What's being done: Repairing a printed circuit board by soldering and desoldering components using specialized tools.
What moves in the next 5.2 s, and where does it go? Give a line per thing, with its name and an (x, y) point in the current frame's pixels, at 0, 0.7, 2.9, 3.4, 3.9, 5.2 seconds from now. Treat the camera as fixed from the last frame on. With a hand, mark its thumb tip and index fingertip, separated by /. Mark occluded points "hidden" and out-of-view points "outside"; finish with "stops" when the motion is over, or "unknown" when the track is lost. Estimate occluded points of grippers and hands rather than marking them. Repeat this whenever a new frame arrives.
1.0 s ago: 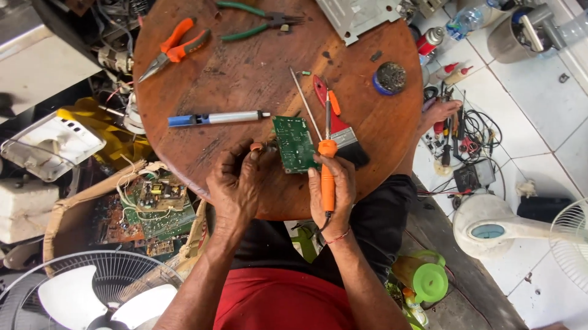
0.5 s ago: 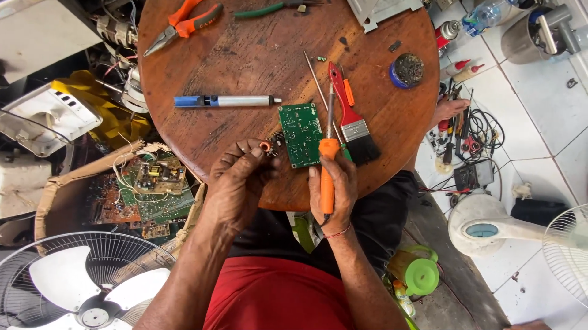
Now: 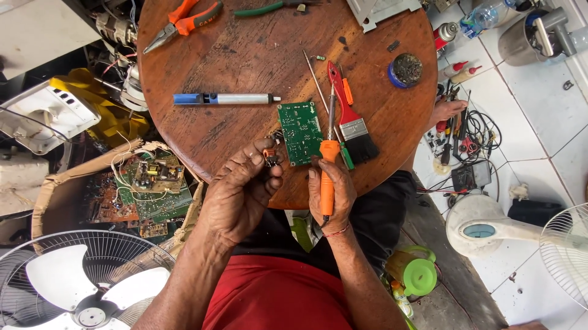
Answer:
orange soldering iron: (329, 162) (330, 166) (496, 117) (463, 150) (484, 152) (375, 254)
green printed circuit board: (301, 133) (301, 133) (301, 133) (301, 133) (301, 133) (252, 109)
small electronic component: (270, 158) (279, 176) hidden hidden hidden hidden
left hand: (259, 159)/(270, 145) (273, 168)/(273, 161) unknown
right hand: (312, 170)/(320, 161) (302, 183)/(321, 166) (486, 104)/(502, 103) (453, 150)/(466, 145) (474, 154)/(485, 154) (358, 277)/(370, 256)

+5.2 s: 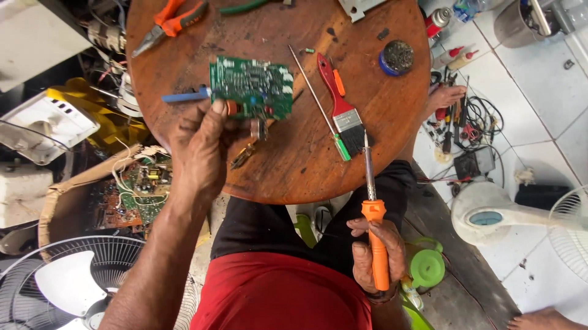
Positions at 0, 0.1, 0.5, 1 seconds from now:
orange soldering iron: (375, 223) (374, 223) (359, 203) (350, 191)
green printed circuit board: (252, 88) (258, 100) (281, 123) (303, 138)
left hand: (220, 106)/(230, 107) (223, 119)/(232, 123) (245, 152)/(251, 150) (273, 173)/(276, 165)
right hand: (359, 245)/(371, 225) (356, 241)/(369, 225) (328, 224)/(351, 209) (317, 202)/(342, 199)

